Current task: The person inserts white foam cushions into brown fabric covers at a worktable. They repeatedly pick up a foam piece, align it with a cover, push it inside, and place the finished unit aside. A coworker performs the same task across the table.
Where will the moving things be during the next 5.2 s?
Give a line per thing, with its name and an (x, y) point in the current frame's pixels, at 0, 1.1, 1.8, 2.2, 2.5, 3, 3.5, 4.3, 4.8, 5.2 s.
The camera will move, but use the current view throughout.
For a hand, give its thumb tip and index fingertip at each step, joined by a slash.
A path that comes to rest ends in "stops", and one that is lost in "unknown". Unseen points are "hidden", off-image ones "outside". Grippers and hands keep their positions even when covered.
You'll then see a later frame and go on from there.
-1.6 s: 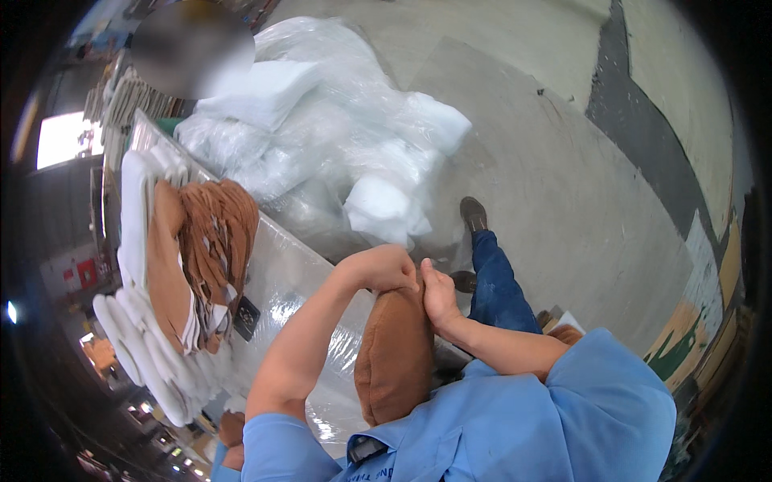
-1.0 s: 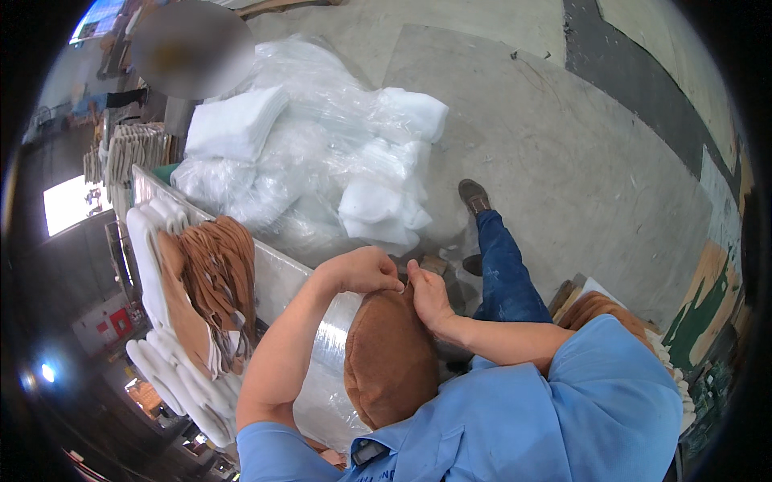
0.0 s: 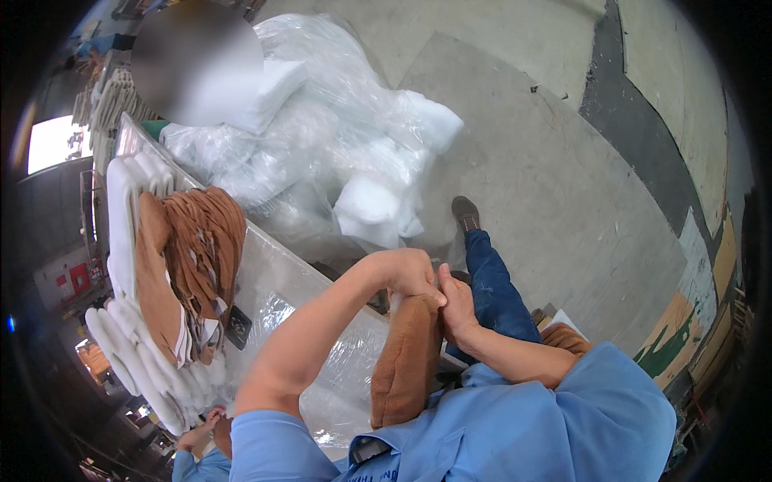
foam cushion in brown fabric cover: (407, 361) (450, 336) (464, 327) (475, 325) (470, 331) (477, 327) (414, 350) (427, 369) (419, 367) (415, 358)
left hand: (441, 304)/(418, 298) (435, 246)/(436, 265) (433, 247)/(433, 257) (441, 249)/(447, 260) (433, 263)/(432, 276) (435, 262)/(440, 271) (407, 271)/(414, 284) (376, 359)/(371, 368) (378, 382)/(382, 376) (362, 362)/(372, 359)
right hand: (445, 264)/(433, 291) (441, 234)/(435, 256) (429, 260)/(430, 263) (449, 259)/(452, 264) (437, 274)/(441, 278) (443, 267)/(449, 273) (436, 240)/(431, 261) (408, 289)/(423, 291) (370, 341)/(375, 328) (360, 323)/(370, 309)

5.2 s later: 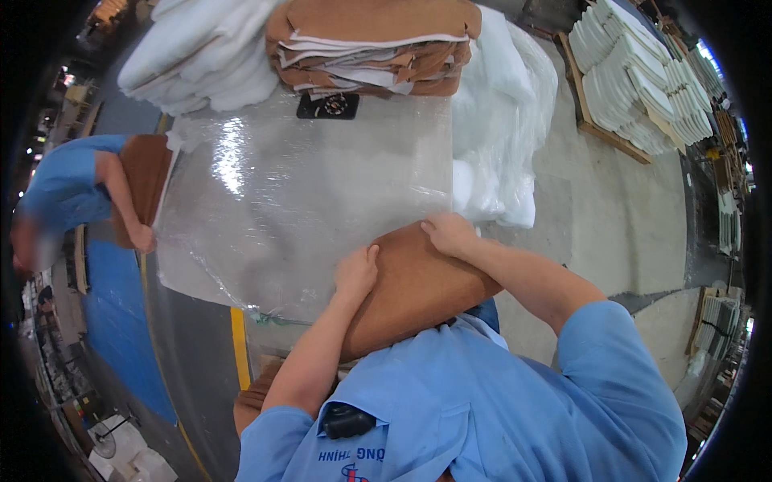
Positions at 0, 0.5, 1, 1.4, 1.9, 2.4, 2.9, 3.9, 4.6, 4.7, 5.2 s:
foam cushion in brown fabric cover: (413, 287) (418, 290) (422, 277) (426, 272) (416, 280) (410, 296) (387, 285) (420, 228) (422, 258) (426, 264) (418, 277)
left hand: (375, 245)/(369, 254) (376, 261)/(361, 271) (360, 259)/(355, 266) (366, 258)/(362, 255) (357, 257)/(351, 255) (345, 324)/(360, 315) (291, 279)/(315, 271) (396, 173)/(401, 183) (419, 229)/(419, 239) (420, 244)/(409, 234) (418, 224)/(405, 227)
right hand: (423, 224)/(431, 226) (428, 231)/(438, 231) (428, 226)/(437, 228) (439, 231)/(443, 227) (433, 227)/(436, 224) (461, 277)/(451, 264) (441, 316)/(409, 274) (426, 284)/(449, 250) (463, 256)/(454, 247) (462, 259)/(455, 250) (459, 243)/(444, 234)

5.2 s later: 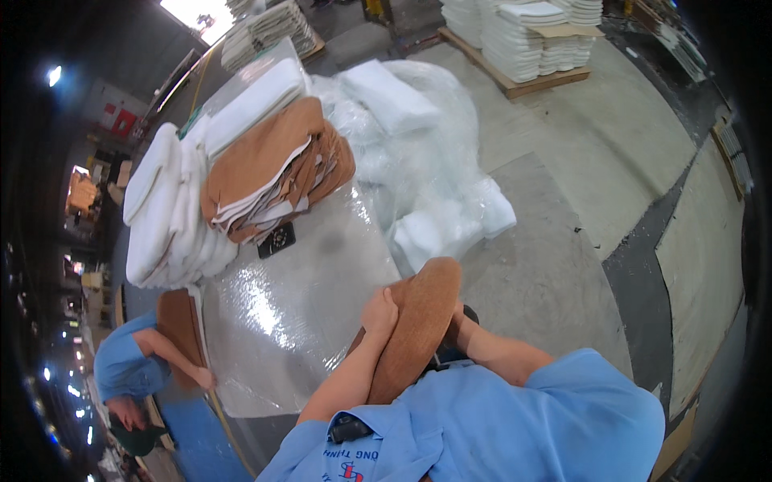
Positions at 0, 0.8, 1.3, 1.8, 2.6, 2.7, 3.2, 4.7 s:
foam cushion in brown fabric cover: (414, 329) (428, 320) (443, 327) (425, 326) (421, 338) (426, 339) (419, 334) (372, 326)
left hand: (389, 287)/(386, 293) (398, 270)/(394, 283) (421, 268)/(414, 279) (394, 316)/(388, 321) (377, 345)/(374, 355) (374, 348)/(372, 358) (371, 345)/(367, 352) (409, 405)/(390, 389)
right hand: (437, 284)/(422, 282) (425, 292)/(424, 287) (437, 301)/(438, 298) (432, 289)/(433, 286) (436, 294)/(439, 292) (439, 296)/(442, 294) (432, 288)/(434, 289) (374, 199)/(353, 213)

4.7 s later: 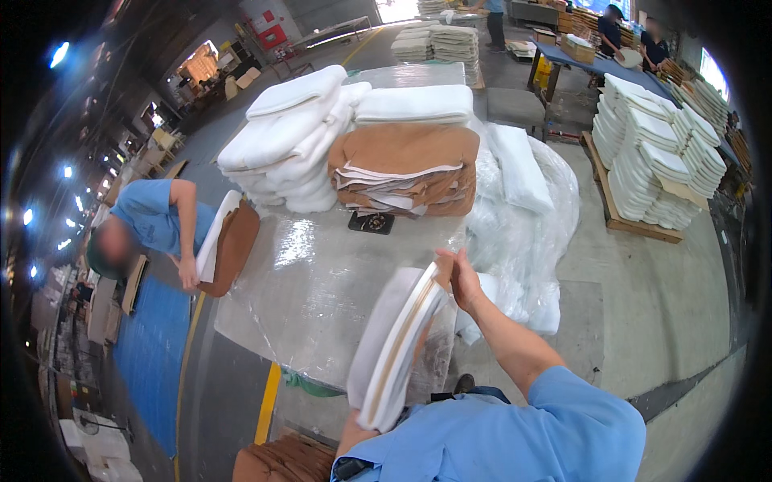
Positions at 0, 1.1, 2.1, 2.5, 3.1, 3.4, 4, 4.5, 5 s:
foam cushion in brown fabric cover: (401, 343) (415, 342) (412, 340) (409, 336) (401, 334) (396, 334) (383, 315) (365, 303) (350, 327)
left hand: (386, 426)/(377, 405) (404, 262)/(404, 245) (400, 264)/(401, 263) (400, 268)/(399, 267) (390, 269)/(391, 266) (385, 271)/(386, 267) (397, 251)/(369, 223) (368, 311)/(344, 263) (337, 357)/(309, 318)
right hand: (460, 247)/(435, 248) (421, 255)/(422, 264) (398, 279)/(405, 279) (409, 244)/(404, 256) (405, 237)/(393, 257) (395, 240)/(388, 262) (391, 212)/(381, 234) (368, 219)/(370, 233) (382, 245)/(361, 270)

